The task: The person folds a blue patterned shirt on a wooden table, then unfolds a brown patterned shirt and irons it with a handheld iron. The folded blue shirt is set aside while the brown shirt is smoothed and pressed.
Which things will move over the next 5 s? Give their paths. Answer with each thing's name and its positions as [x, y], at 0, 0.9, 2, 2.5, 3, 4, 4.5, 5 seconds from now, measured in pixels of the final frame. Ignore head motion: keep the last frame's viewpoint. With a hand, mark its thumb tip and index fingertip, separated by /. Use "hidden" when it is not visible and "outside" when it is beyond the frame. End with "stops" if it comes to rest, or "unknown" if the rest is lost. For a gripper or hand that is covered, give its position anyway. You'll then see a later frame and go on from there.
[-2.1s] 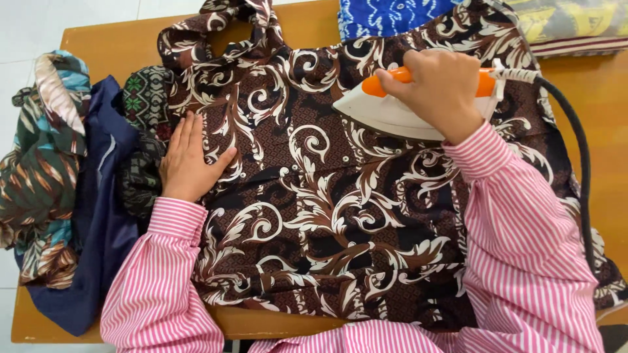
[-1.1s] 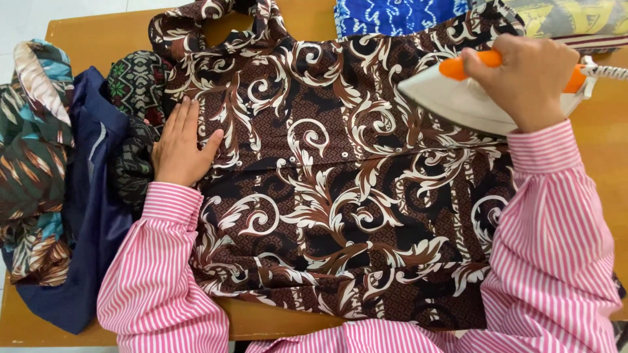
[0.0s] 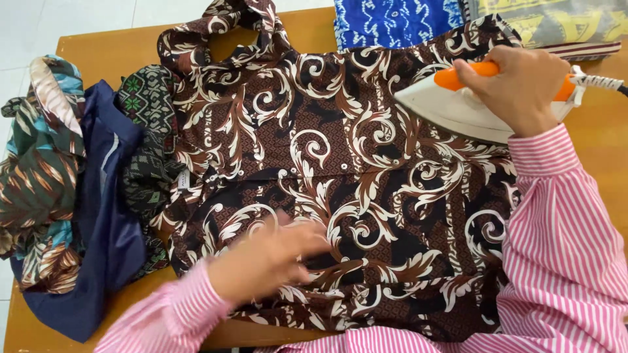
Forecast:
white and orange iron: [488, 99] [449, 106] [499, 87] [440, 108] [367, 127] [372, 120] [318, 95] [306, 103]
left hand: [307, 275]/[328, 242] [256, 215]/[252, 166] [257, 215]/[252, 167] [256, 215]/[252, 167] [252, 205]/[239, 157] [251, 204]/[241, 161] stops
right hand: [457, 58]/[489, 73] [413, 74]/[451, 92] [479, 46]/[508, 63] [405, 83]/[436, 91] [322, 114]/[353, 107] [328, 101]/[371, 110] [265, 64]/[306, 74] [249, 73]/[290, 81]

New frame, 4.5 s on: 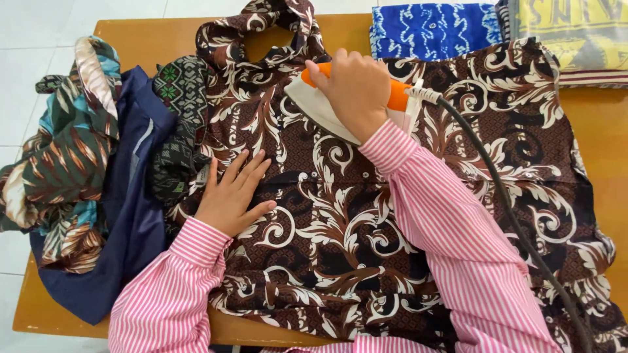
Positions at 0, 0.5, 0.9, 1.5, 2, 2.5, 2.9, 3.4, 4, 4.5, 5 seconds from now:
white and orange iron: [353, 102] [341, 109] [318, 113] [304, 98] [303, 97] [330, 113] [381, 126] [439, 128] [504, 132] [531, 128] [537, 125]
right hand: [305, 66]/[344, 80] [289, 74]/[328, 85] [261, 81]/[303, 92] [247, 56]/[283, 67] [245, 67]/[284, 77] [279, 92]/[312, 87] [335, 108]/[368, 104] [405, 105]/[437, 105] [480, 96]/[516, 116] [525, 81]/[544, 109] [535, 76]/[552, 109]

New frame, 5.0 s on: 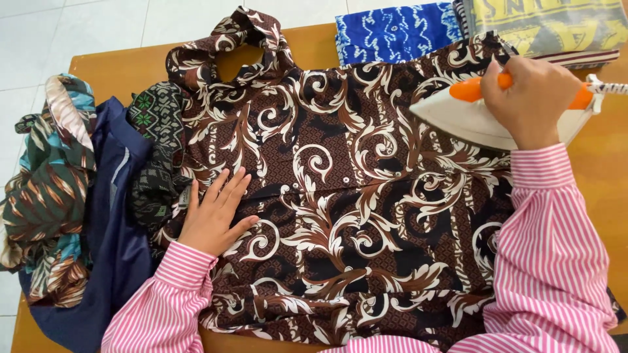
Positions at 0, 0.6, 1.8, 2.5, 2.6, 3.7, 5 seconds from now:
white and orange iron: [502, 111] [504, 112] [502, 112] [390, 122] [385, 124] [494, 121] [365, 222]
left hand: [257, 219]/[248, 176] [257, 219]/[249, 175] [257, 217]/[250, 174] [257, 217]/[250, 177] [255, 216]/[250, 177] [255, 210]/[243, 165] [241, 251]/[239, 171]
right hand: [494, 64]/[514, 94] [497, 66]/[514, 91] [491, 64]/[513, 90] [355, 95]/[379, 102] [346, 98]/[373, 104] [465, 72]/[502, 92] [321, 228]/[370, 212]

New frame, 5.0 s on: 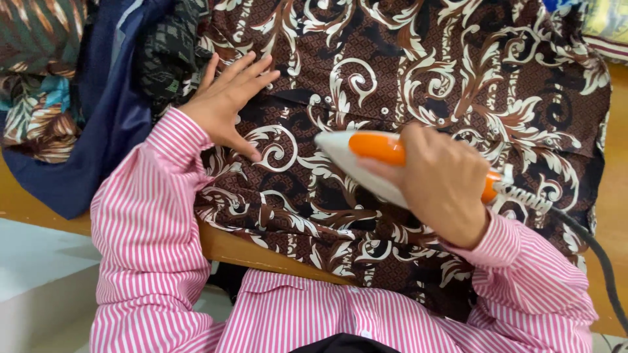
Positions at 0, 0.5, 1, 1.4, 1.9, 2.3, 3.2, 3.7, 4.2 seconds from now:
white and orange iron: [407, 172] [363, 175] [338, 152] [401, 159] [529, 186] [573, 183] [495, 178] [540, 175] [448, 150]
left hand: [257, 163]/[278, 73] [225, 169]/[262, 77] stops
right hand: [356, 163]/[417, 163] [310, 182]/[337, 152] [276, 151]/[318, 128] [337, 145]/[395, 150] [475, 182]/[538, 189] [529, 165]/[584, 172] [439, 181]/[488, 182] [494, 152]/[547, 174] [389, 140]/[442, 146]

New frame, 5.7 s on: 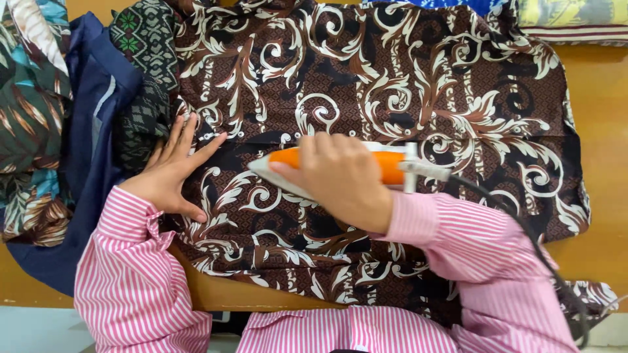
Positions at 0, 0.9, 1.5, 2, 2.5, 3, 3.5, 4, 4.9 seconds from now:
white and orange iron: [334, 171] [518, 186] [449, 185] [433, 182] [428, 174] [453, 179] [498, 171] outside outside
right hand: [270, 167]/[320, 165] [493, 155]/[526, 182] [405, 194]/[449, 197] [395, 194]/[439, 190] [385, 197]/[429, 187] [406, 177]/[453, 180] [474, 141]/[507, 158] outside outside

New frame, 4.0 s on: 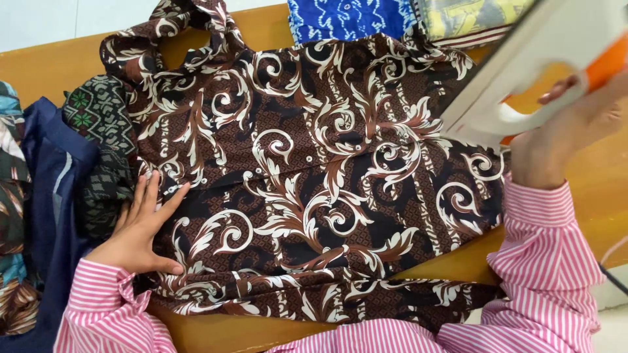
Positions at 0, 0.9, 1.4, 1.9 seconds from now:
white and orange iron: [538, 74] [576, 98] [567, 100] [567, 100]
right hand: [623, 71]/[580, 83] outside/[620, 121] [532, 194]/[570, 208] [497, 186]/[524, 182]

